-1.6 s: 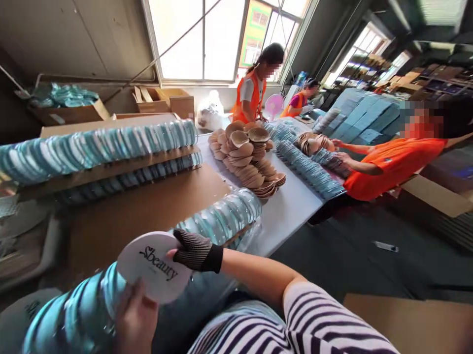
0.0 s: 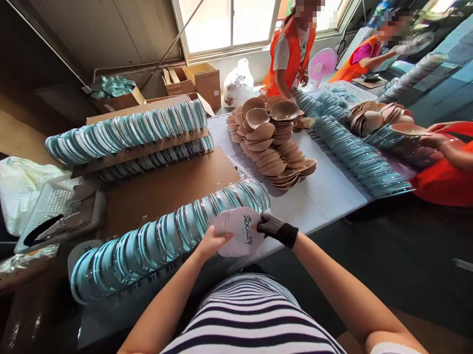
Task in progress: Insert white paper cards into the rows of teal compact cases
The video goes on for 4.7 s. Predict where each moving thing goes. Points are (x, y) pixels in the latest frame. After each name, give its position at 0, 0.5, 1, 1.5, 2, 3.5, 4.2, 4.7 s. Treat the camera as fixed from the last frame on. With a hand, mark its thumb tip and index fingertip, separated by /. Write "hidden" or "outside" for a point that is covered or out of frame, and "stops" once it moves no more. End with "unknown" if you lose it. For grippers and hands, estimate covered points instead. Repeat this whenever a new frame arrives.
stack of white paper cards: (238, 232) (229, 215) (229, 189) (250, 167) (250, 167) (229, 173) (230, 175) (232, 177)
white paper card: hidden hidden (291, 194) (264, 200) hidden hidden hidden hidden
white paper card: hidden hidden hidden hidden hidden (266, 226) (248, 207) hidden
left hand: (234, 237)/(235, 229) (226, 217)/(223, 205) (225, 191)/(223, 184) (244, 171)/(245, 166) (246, 172)/(243, 166) (226, 178)/(221, 172) (226, 180)/(223, 176) (229, 181)/(223, 175)
right hand: (254, 231)/(249, 230) (253, 217)/(255, 198) (299, 202)/(299, 203) (271, 206)/(274, 206) (267, 199)/(267, 202) (280, 230)/(276, 229) (254, 210)/(255, 212) (243, 210)/(241, 212)

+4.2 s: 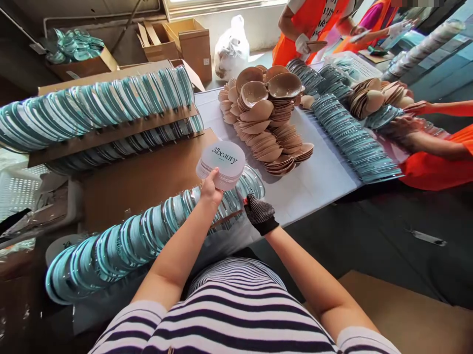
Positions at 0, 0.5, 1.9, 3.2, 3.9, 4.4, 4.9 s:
stack of white paper cards: (222, 163) (224, 166) (202, 172) (205, 187) (196, 202) (191, 187) (190, 175)
white paper card: hidden hidden hidden hidden (213, 194) (243, 186) (219, 224)
left hand: (218, 169)/(214, 164) (221, 170)/(214, 164) (199, 177)/(195, 172) (203, 191)/(196, 182) (199, 208)/(199, 199) (186, 193)/(181, 183) (185, 180)/(184, 176)
right hand: (247, 200)/(248, 202) (236, 202)/(234, 203) (235, 212)/(239, 210) (228, 190)/(233, 173) (221, 200)/(234, 181) (244, 204)/(249, 201) (224, 234)/(227, 230)

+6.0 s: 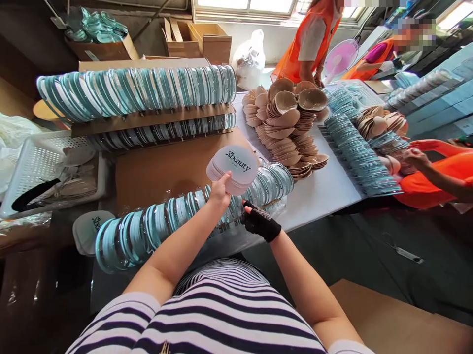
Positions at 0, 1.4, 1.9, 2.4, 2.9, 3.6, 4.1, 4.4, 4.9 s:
stack of white paper cards: (233, 168) (207, 170) (207, 171) (208, 172) (210, 174) (193, 182) (184, 175) (185, 175) (187, 177)
white paper card: hidden (244, 235) (230, 210) hidden hidden hidden hidden hidden hidden
white paper card: hidden hidden hidden hidden hidden (211, 179) (222, 240) (215, 219) hidden
left hand: (230, 172)/(226, 167) (205, 173)/(201, 170) (206, 175)/(201, 170) (208, 176)/(203, 171) (209, 177)/(201, 171) (202, 190)/(197, 182) (183, 179)/(179, 175) stops
right hand: (243, 207)/(236, 203) (258, 239)/(254, 232) (239, 219)/(238, 215) (231, 211)/(232, 212) (220, 221)/(217, 218) (219, 192)/(221, 187) (230, 253)/(229, 244) (217, 233)/(222, 228) (211, 220)/(213, 221)

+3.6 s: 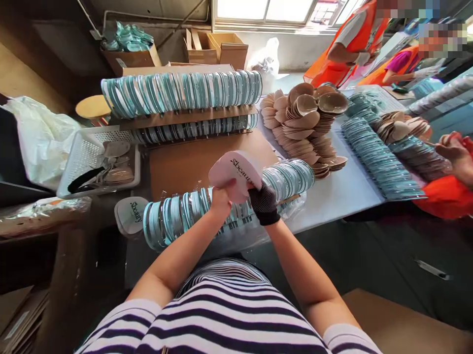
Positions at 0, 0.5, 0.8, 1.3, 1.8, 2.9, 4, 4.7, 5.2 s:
stack of white paper cards: (228, 174) (216, 168) (218, 168) (220, 170) (223, 172) (207, 171) (209, 174) (198, 186) (188, 175)
white paper card: (245, 172) (251, 229) (241, 211) hidden hidden hidden hidden hidden hidden
white paper card: hidden hidden hidden hidden hidden hidden hidden (215, 182) (207, 226)
left hand: (236, 181)/(230, 175) (216, 172)/(212, 168) (218, 172)/(212, 167) (219, 173)/(213, 167) (223, 176)/(216, 169) (204, 174)/(203, 170) (206, 178)/(201, 171) (205, 190)/(200, 182) (185, 178)/(182, 175)
right hand: (253, 183)/(252, 180) (261, 240)/(257, 233) (245, 223)/(247, 220) (238, 211)/(237, 214) (247, 179)/(251, 167) (230, 230)/(230, 225) (229, 191)/(231, 190) (222, 194)/(224, 187) (213, 238)/(214, 232)

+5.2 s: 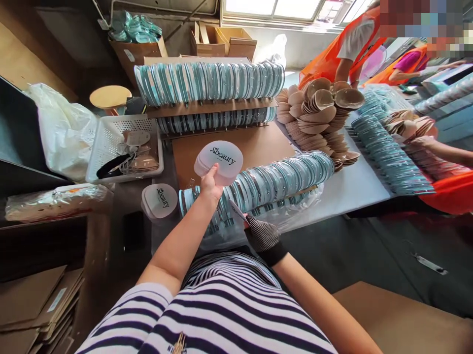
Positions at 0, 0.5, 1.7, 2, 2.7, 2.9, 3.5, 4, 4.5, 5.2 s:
stack of white paper cards: (220, 162) (217, 164) (218, 169) (194, 163) (196, 167) (194, 166) (198, 171) (160, 177) (152, 198) (155, 199)
white paper card: hidden hidden (234, 165) (235, 233) hidden hidden hidden hidden hidden hidden
white paper card: hidden hidden hidden hidden hidden hidden (208, 168) (241, 196) (219, 231) (193, 216)
left hand: (217, 165)/(213, 162) (213, 165)/(213, 162) (227, 175)/(221, 168) (193, 165)/(184, 160) (192, 168)/(185, 164) (191, 170)/(185, 165) (201, 176)/(194, 171) (155, 178)/(149, 177) (174, 195)/(163, 184) (184, 198)/(185, 189)
right hand: (245, 222)/(243, 217) (239, 214)/(239, 215) (243, 181)/(239, 176) (247, 239)/(240, 224) (220, 215)/(221, 214) (218, 217)/(215, 217) (222, 180)/(226, 160) (246, 211)/(251, 210) (229, 243)/(226, 226) (198, 223)/(203, 222)

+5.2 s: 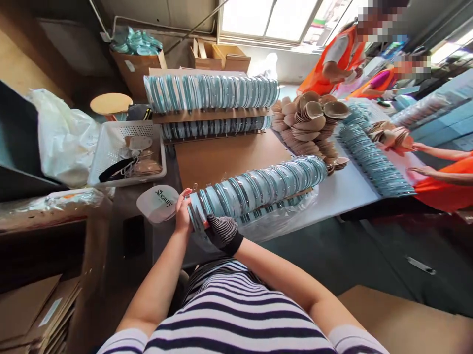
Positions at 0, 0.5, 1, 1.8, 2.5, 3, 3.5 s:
row of teal compact cases: (256, 190) (260, 191) (258, 191) (266, 190) (261, 189) (265, 187) (262, 174)
left hand: (191, 199)/(191, 191) (192, 199)/(191, 192) (192, 200)/(188, 193) (196, 201)/(191, 192) (205, 215)/(184, 205) (202, 216)/(193, 215) (194, 192)/(185, 194)

